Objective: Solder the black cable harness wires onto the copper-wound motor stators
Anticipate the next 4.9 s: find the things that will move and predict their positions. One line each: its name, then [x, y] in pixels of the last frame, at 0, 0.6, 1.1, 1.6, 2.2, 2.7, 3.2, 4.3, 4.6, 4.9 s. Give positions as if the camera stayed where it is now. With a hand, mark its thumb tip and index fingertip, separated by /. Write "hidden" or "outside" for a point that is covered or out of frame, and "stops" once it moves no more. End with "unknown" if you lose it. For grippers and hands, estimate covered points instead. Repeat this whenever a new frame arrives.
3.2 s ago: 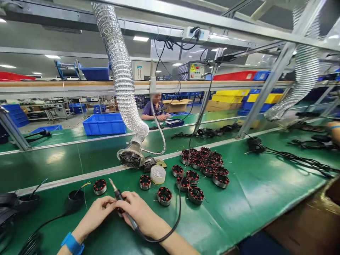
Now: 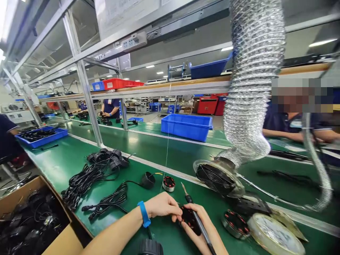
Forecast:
soldering iron with grey handle: [197, 217] [200, 219] [204, 219] [211, 214] [211, 218] [210, 220] [207, 225] [207, 223] [227, 224] [226, 225]
copper-wound motor stator: [189, 219] [191, 219] [194, 215] [202, 215] [206, 220] [200, 218] [199, 219] [197, 212] stops
black cable harness with round housing: [150, 248] [160, 234] [167, 225] [172, 211] [171, 220] [169, 222] [169, 225] [166, 222] [164, 215] [164, 213]
right hand: [185, 218]/[185, 207] [189, 222]/[188, 207] [192, 219]/[191, 206] [195, 208]/[198, 197] [191, 211]/[197, 202] [189, 209]/[197, 205] [192, 212]/[194, 206] [195, 210]/[195, 203] [211, 207]/[204, 205] [211, 209]/[202, 209]

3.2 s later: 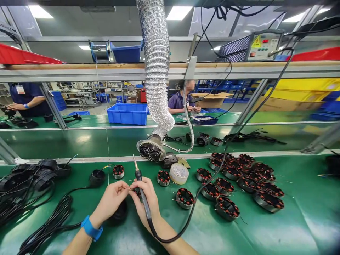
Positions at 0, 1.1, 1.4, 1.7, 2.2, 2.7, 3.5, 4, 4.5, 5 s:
soldering iron with grey handle: [142, 194] [144, 192] [155, 184] [154, 186] [151, 189] [153, 189] [151, 196] [149, 200] [152, 196] [149, 193]
black cable harness with round housing: [119, 212] [117, 211] [115, 205] stops
left hand: [132, 187]/[131, 192] [129, 188]/[127, 193] [127, 181]/[126, 185] stops
right hand: [133, 190]/[132, 185] [136, 186]/[135, 181] [145, 178]/[142, 178] [145, 179]/[141, 183] [142, 182]/[138, 186] [144, 182]/[139, 185] [143, 187]/[137, 190] [139, 191]/[134, 193] [143, 187]/[137, 189] [141, 184]/[136, 184]

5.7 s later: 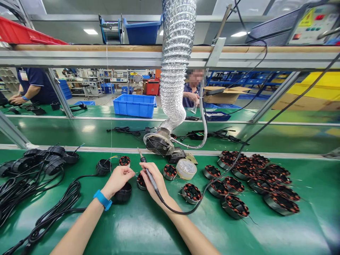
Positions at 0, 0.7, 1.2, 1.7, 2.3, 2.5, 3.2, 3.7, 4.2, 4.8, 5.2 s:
soldering iron with grey handle: [150, 177] [148, 180] [146, 181] [149, 177] [169, 190] [168, 192] [168, 185] [170, 184] [169, 185] [155, 187] [144, 182]
left hand: [136, 172]/[134, 178] [137, 176]/[135, 182] [138, 173]/[133, 180] [137, 175]/[133, 181] [138, 176]/[133, 182] [139, 176]/[133, 183] [138, 176]/[133, 182] [138, 176]/[133, 182] [139, 176]/[133, 182] [139, 176]/[134, 182] [136, 173]/[130, 184]
right hand: [144, 171]/[139, 165] [142, 175]/[137, 168] [141, 177]/[135, 171] [141, 176]/[139, 167] [160, 178]/[150, 185] [159, 179]/[149, 186] [161, 173]/[151, 181] [164, 173]/[154, 179] [163, 172]/[153, 179] [147, 177]/[142, 173] [140, 178]/[134, 169]

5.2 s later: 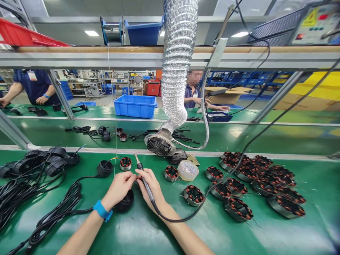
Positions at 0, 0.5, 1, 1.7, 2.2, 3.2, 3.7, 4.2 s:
soldering iron with grey handle: [146, 184] [149, 187] [143, 191] [152, 184] [149, 187] [166, 205] [167, 195] [162, 190]
left hand: [137, 174]/[131, 186] [139, 183]/[135, 187] [139, 183]/[135, 187] [139, 180]/[134, 185] stops
right hand: [141, 180]/[135, 170] [144, 182]/[139, 174] [141, 188]/[132, 180] [143, 182]/[143, 173] [143, 189]/[142, 173] [155, 191]/[148, 195] [159, 184]/[151, 188] [155, 180]/[150, 178]

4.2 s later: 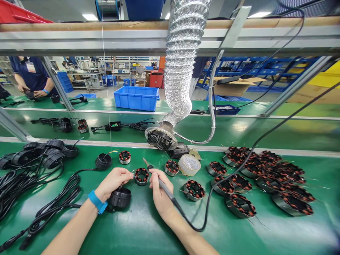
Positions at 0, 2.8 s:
soldering iron with grey handle: [161, 185] [150, 178]
right hand: [154, 174]/[149, 172] [138, 184]/[142, 165]

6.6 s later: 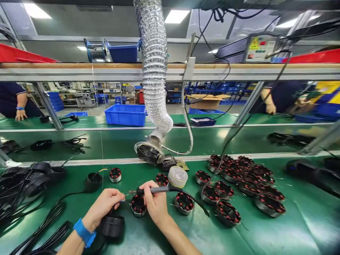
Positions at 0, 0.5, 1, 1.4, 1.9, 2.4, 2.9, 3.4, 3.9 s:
soldering iron with grey handle: [156, 190] [151, 203] [153, 200] [154, 199] [154, 198] [152, 201] [152, 201] [155, 198] [142, 193]
right hand: [145, 184]/[140, 191] [140, 196]/[135, 200] [142, 193]/[136, 199] [142, 192]/[136, 197] [143, 191]/[137, 196] [141, 194]/[135, 200] [141, 193]/[136, 199] [144, 190]/[138, 194] [136, 192]/[132, 182]

